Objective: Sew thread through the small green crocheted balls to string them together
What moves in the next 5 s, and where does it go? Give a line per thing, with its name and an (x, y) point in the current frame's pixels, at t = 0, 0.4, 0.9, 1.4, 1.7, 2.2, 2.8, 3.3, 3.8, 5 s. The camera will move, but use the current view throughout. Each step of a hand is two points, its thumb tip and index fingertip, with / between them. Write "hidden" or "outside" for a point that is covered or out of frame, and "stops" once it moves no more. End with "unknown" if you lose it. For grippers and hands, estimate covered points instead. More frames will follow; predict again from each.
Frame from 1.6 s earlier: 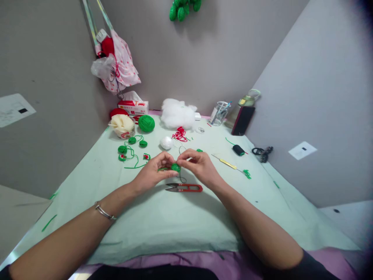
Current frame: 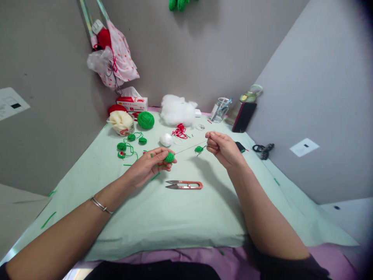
small green crocheted ball: (170, 158) (169, 154) (164, 151) (161, 146) (164, 148) (166, 151) (165, 151) (167, 152) (167, 152) (168, 157)
sewing needle with dark thread: (203, 145) (204, 144) (193, 164) (189, 167) (185, 171) (173, 162) (172, 163) (171, 162) (171, 161) (249, 131)
left hand: (171, 151)/(173, 156) (169, 153)/(174, 147) (167, 156)/(167, 145) (163, 149)/(161, 142) (167, 152)/(162, 145) (170, 155)/(163, 150) (169, 156)/(162, 151) (170, 154)/(163, 153) (169, 156)/(164, 153) (171, 162)/(172, 155)
right hand: (208, 133)/(207, 138) (209, 132)/(206, 136) (193, 154)/(192, 167) (185, 152)/(179, 153) (181, 155)/(178, 163) (173, 160)/(173, 161) (174, 163)/(172, 166) (172, 162)/(171, 163) (173, 162)/(170, 162) (255, 115)/(261, 128)

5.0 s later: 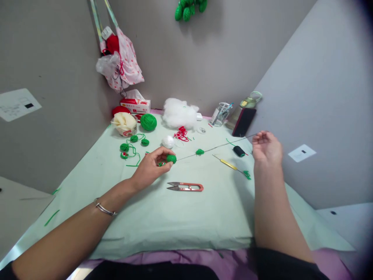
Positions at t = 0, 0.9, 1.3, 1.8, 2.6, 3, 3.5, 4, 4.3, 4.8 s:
sewing needle with dark thread: (249, 136) (184, 160) (183, 163) (184, 159) (179, 163) (176, 162) (176, 161) (204, 148) (251, 131) (195, 151)
left hand: (174, 164)/(175, 157) (176, 167)/(178, 161) (177, 163)/(177, 156) (172, 155)/(172, 150) (172, 158)/(172, 152) (174, 157)/(172, 153) (176, 163)/(174, 156) (177, 168)/(177, 159) (177, 167)/(175, 163) (175, 161)/(178, 157)
right hand: (255, 121)/(261, 133) (185, 155)/(186, 163) (186, 158)/(182, 166) (184, 156)/(187, 161) (182, 163)/(180, 167) (176, 162)/(176, 165) (177, 163)/(179, 162) (209, 137)/(209, 140) (266, 122)/(271, 131) (198, 149)/(196, 150)

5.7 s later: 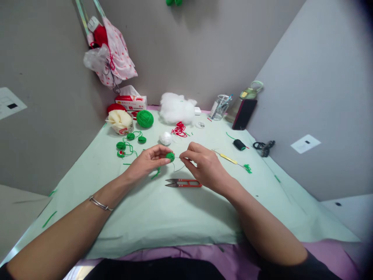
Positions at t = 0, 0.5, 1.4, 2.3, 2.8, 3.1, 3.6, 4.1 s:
small green crocheted ball: (170, 156) (170, 157) (171, 159) (149, 144) (160, 144) (165, 149) (169, 155) (161, 143)
sewing needle with dark thread: (179, 158) (176, 159) (175, 160) (252, 122) (245, 113) (186, 157) (177, 158) (171, 159)
left hand: (172, 159)/(171, 153) (172, 161)/(170, 155) (175, 163)/(168, 157) (154, 146)/(149, 144) (162, 150)/(163, 139) (164, 149)/(168, 144) (172, 160)/(169, 150) (162, 146)/(160, 139)
right hand: (183, 157)/(180, 162) (177, 158)/(176, 160) (176, 158)/(174, 159) (272, 109)/(271, 118) (243, 115)/(243, 119) (187, 145)/(186, 150) (179, 155)/(180, 160) (175, 161)/(172, 164)

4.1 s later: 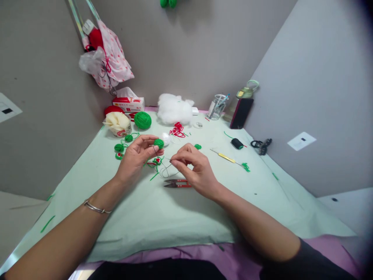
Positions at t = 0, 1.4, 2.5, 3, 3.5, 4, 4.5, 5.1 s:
small green crocheted ball: (159, 144) (164, 150) (166, 156) (166, 158) (165, 159) (165, 154) stops
sewing needle with dark thread: (169, 160) (170, 158) (170, 162) (185, 150) (181, 153) (178, 156) (175, 159) (174, 161)
left hand: (160, 147)/(157, 140) (166, 154)/(162, 148) (171, 160)/(167, 153) (168, 162)/(169, 156) (165, 163)/(168, 157) (167, 160)/(166, 150) (167, 159)/(167, 150) (167, 160)/(169, 153)
right hand: (173, 162)/(170, 165) (174, 159)/(173, 163) (171, 159)/(174, 159) (188, 144)/(187, 147) unknown

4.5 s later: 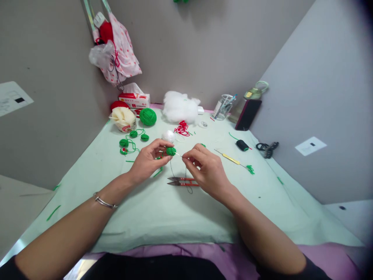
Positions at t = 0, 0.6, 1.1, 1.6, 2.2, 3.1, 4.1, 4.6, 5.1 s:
right hand: (187, 159)/(184, 163) (185, 161)/(182, 165) (184, 160)/(177, 161) (184, 161)/(178, 163) (182, 162)/(176, 164) (183, 160)/(178, 161) (178, 160)/(177, 161) stops

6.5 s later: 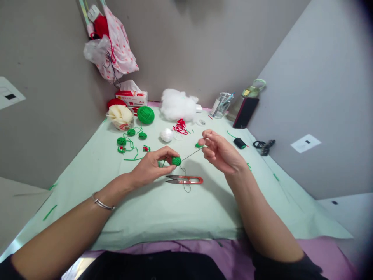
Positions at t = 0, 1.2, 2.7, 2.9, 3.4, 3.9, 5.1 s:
small green crocheted ball: (176, 161) (173, 153) (175, 156) (175, 158) (175, 157) (174, 157) (175, 161)
sewing needle with dark thread: (202, 145) (183, 153) (181, 156) (181, 157) (180, 156) (180, 157) (178, 162)
left hand: (176, 166)/(179, 159) (174, 156)/(173, 149) (176, 162)/(176, 153) (177, 163)/(176, 156) (177, 163)/(175, 155) (176, 163)/(173, 156) (176, 164)/(177, 161)
right hand: (203, 134)/(205, 137) (185, 154)/(183, 155) (182, 155)/(180, 157) (181, 156)/(181, 159) (183, 156)/(178, 158) (183, 155)/(178, 157) (180, 157)/(176, 161)

